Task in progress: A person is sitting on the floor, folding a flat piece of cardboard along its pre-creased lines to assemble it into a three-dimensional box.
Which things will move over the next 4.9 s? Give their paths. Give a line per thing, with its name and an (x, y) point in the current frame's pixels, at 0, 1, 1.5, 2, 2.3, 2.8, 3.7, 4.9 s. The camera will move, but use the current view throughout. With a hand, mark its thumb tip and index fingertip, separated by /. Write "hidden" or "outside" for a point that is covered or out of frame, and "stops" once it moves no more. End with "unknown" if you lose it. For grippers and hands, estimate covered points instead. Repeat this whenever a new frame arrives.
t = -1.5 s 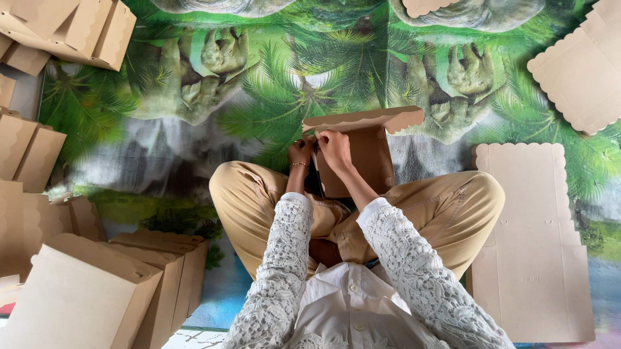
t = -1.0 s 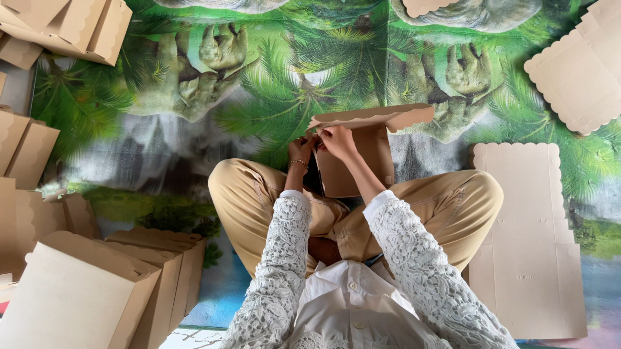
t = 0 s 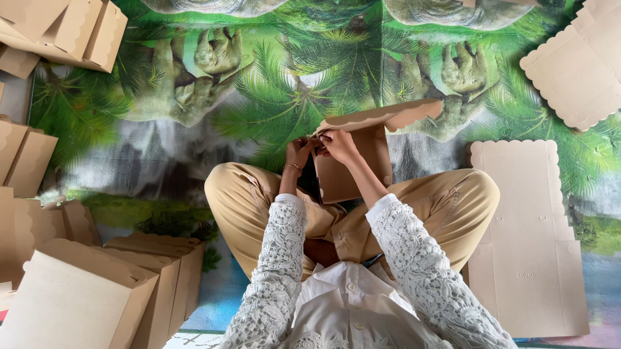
brown cardboard box with scalloped lid: (359, 147) (358, 142) (358, 139) (353, 137) (352, 137) (347, 136) (348, 133) (345, 130)
left hand: (314, 141)/(311, 147) (313, 142)/(308, 147) (311, 143)/(310, 147) (310, 139)/(305, 144) (310, 138)/(306, 146) (309, 141)/(306, 151) (305, 139)/(296, 140) (308, 142)/(299, 146)
right hand: (321, 137)/(320, 135) (319, 143)/(317, 142) (315, 143)/(314, 144) (308, 148)/(309, 148) (310, 144)/(311, 144) (308, 147)/(310, 148) (309, 145)/(307, 144) (307, 148)/(303, 152)

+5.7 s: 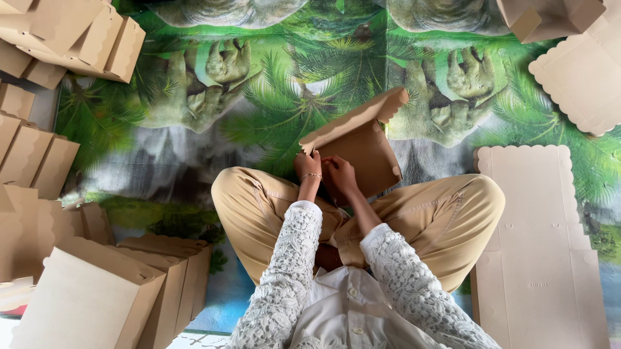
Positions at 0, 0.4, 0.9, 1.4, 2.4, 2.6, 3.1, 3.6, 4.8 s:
brown cardboard box with scalloped lid: (357, 142) (342, 134) (339, 138) (340, 137) (343, 165) (341, 164) (336, 147) (338, 149) (343, 129)
left hand: (313, 150)/(309, 154) (305, 136)/(302, 138) (302, 139)/(296, 141) (300, 128)/(298, 133) (316, 127)/(310, 132) (323, 151)/(306, 139) (310, 139)/(297, 124) (317, 164)/(305, 155) (312, 170)/(319, 137)
right hand: (325, 160)/(322, 159) (383, 137)/(377, 133) (375, 141)/(375, 139) (383, 128)/(383, 118) (373, 152)/(382, 141) (367, 148)/(379, 135) (358, 139)/(371, 126) (357, 172)/(374, 149) (349, 169)/(346, 137)

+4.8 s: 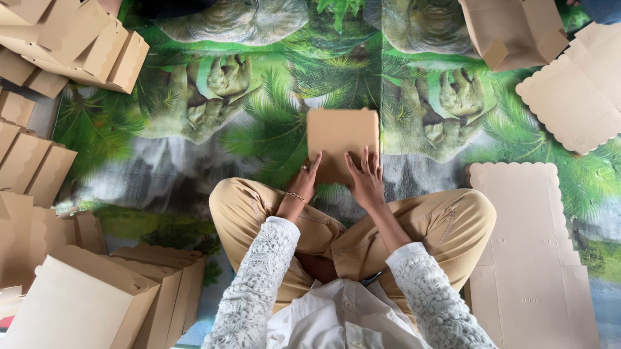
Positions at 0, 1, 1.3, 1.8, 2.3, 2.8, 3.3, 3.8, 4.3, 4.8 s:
brown cardboard box with scalloped lid: (343, 144) (340, 143) (343, 163) (342, 180) (345, 177) (338, 174) (339, 171) (338, 171) (340, 169) (342, 177)
left hand: (311, 185)/(319, 152) (313, 172)/(306, 160) (315, 171)/(308, 159) (302, 165)/(291, 154) (308, 161)/(310, 153) (306, 167)/(303, 157) (300, 162)/(301, 153) (294, 158)/(302, 147) (313, 175)/(302, 154) (302, 168)/(304, 156)
right hand: (348, 184)/(346, 152) (354, 185)/(369, 153) (375, 172)/(381, 158) (376, 172)/(390, 148) (331, 193)/(321, 164) (335, 192)/(322, 171) (365, 185)/(374, 132) (366, 182)/(368, 148) (362, 183)/(372, 149) (370, 189)/(374, 159)

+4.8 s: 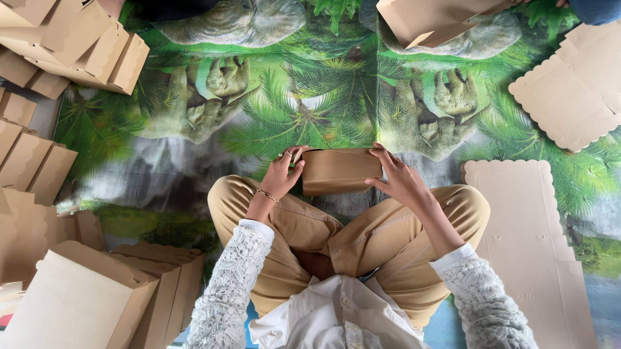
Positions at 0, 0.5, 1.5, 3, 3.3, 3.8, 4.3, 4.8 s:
brown cardboard box with scalloped lid: (341, 171) (336, 173) (337, 173) (326, 150) (339, 154) (330, 133) (318, 131) (324, 134)
left hand: (301, 163)/(303, 150) (300, 167)/(309, 156) (311, 187)/(315, 165) (296, 154)/(280, 149) (307, 153)/(297, 151) (291, 138)/(287, 131) (294, 135)/(296, 134) (302, 143)/(303, 151)
right hand: (368, 182)/(371, 152) (364, 187)/(359, 158) (358, 184)/(350, 162) (323, 173)/(330, 145) (316, 206)/(316, 170) (349, 194)/(356, 163) (375, 154)/(376, 142) (372, 146)/(366, 146)

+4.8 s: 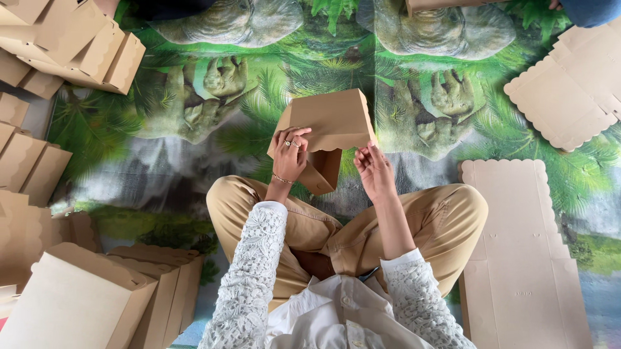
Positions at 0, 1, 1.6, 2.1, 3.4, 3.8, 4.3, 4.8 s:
brown cardboard box with scalloped lid: (323, 134) (326, 148) (326, 162) (323, 158) (322, 154) (326, 138) (320, 141) (320, 142)
left hand: (301, 144)/(303, 151) (316, 202)/(315, 200) (346, 178)/(337, 191) (339, 186)/(336, 195) (334, 190)/(335, 194) (334, 178)/(336, 181) (328, 179)/(322, 173) (334, 181)/(328, 188)
right hand: (371, 146)/(365, 146) (362, 169)/(360, 164) (346, 184)/(344, 183) (337, 188)/(338, 193) (330, 183)/(334, 185) (334, 173)/(336, 174) (330, 175)/(332, 179) (339, 184)/(335, 186)

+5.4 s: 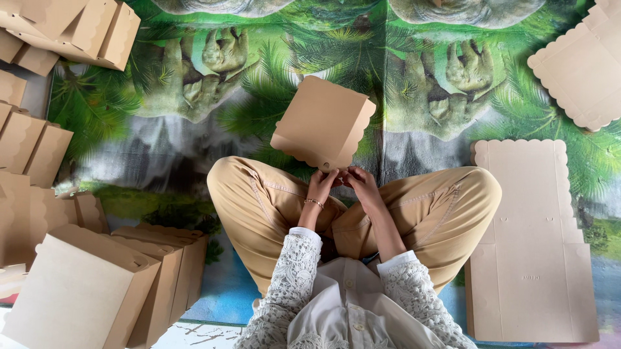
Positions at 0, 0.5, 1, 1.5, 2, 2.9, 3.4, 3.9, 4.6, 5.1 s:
left hand: (343, 170)/(343, 173) (338, 171)/(333, 168) (328, 178)/(325, 165) (322, 165)/(323, 164) (323, 163)/(323, 164) (327, 159)/(328, 156) (326, 161)/(327, 155) (327, 158)/(329, 154) (328, 153)/(327, 151) (329, 151)/(329, 150)
right hand: (342, 170)/(339, 172) (340, 170)/(335, 175) (344, 167)/(340, 169) (340, 161)/(339, 159) (342, 159)/(340, 157) (336, 157)/(333, 157) (342, 160)/(339, 152) (336, 154)/(331, 151) (335, 153)/(334, 154) (335, 154)/(334, 155)

